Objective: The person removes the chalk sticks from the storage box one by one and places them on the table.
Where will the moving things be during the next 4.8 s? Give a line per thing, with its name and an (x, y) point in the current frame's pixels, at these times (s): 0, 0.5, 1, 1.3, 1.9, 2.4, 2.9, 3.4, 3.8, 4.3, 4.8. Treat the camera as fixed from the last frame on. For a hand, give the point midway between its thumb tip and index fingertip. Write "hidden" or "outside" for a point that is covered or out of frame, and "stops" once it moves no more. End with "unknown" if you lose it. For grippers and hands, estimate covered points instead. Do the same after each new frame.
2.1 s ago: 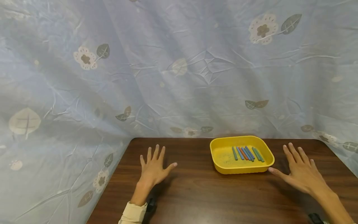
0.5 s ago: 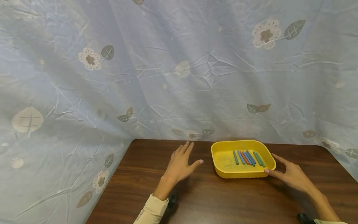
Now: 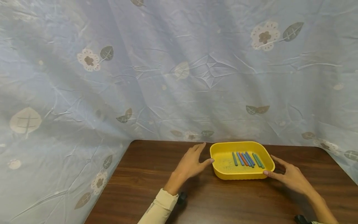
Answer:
left hand: (208, 150) (219, 152) (225, 153) (231, 154) (236, 155) (237, 155) (236, 157) stops

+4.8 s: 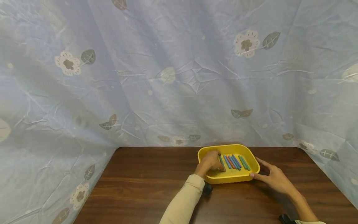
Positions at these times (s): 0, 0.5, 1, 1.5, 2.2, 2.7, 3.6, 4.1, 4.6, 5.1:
green chalk stick: (221, 161) (223, 159) (231, 159) (236, 166) (246, 184) (246, 196) (243, 201) stops
left hand: (222, 162) (224, 159) (232, 159) (238, 166) (246, 182) (247, 195) (244, 200) stops

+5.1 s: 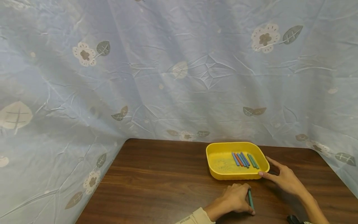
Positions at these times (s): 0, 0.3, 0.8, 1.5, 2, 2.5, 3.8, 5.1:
left hand: (252, 200) (252, 199) (253, 194) (255, 176) (251, 163) (244, 157) (235, 157) (235, 159)

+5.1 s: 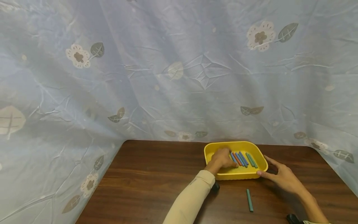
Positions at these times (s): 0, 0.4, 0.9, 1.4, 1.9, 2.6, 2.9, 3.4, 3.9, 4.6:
light blue chalk stick: (233, 159) (234, 158) (236, 155) (240, 158) (243, 165) (246, 182) (246, 187) (246, 192) (248, 197) (247, 198)
left hand: (234, 158) (234, 158) (237, 155) (240, 158) (243, 164) (246, 180) (246, 185) (246, 190) (248, 194) (248, 197)

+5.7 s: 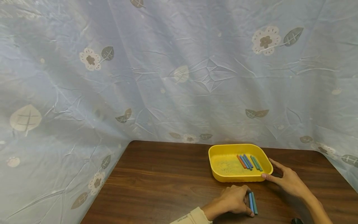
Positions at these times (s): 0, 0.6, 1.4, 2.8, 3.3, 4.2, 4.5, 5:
left hand: (252, 202) (252, 202) (254, 173) (241, 158) (241, 163) (241, 162) (242, 160) (244, 158)

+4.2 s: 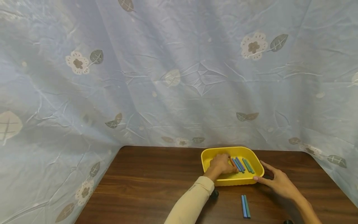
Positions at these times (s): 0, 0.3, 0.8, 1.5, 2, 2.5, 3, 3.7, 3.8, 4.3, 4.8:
orange-red chalk stick: (233, 162) (233, 162) (234, 161) (237, 164) (239, 169) (242, 183) (244, 195) (243, 205) (242, 204) (241, 205) (241, 207)
left hand: (234, 165) (235, 163) (236, 161) (238, 163) (239, 168) (242, 182) (244, 193) (242, 202) (242, 202) stops

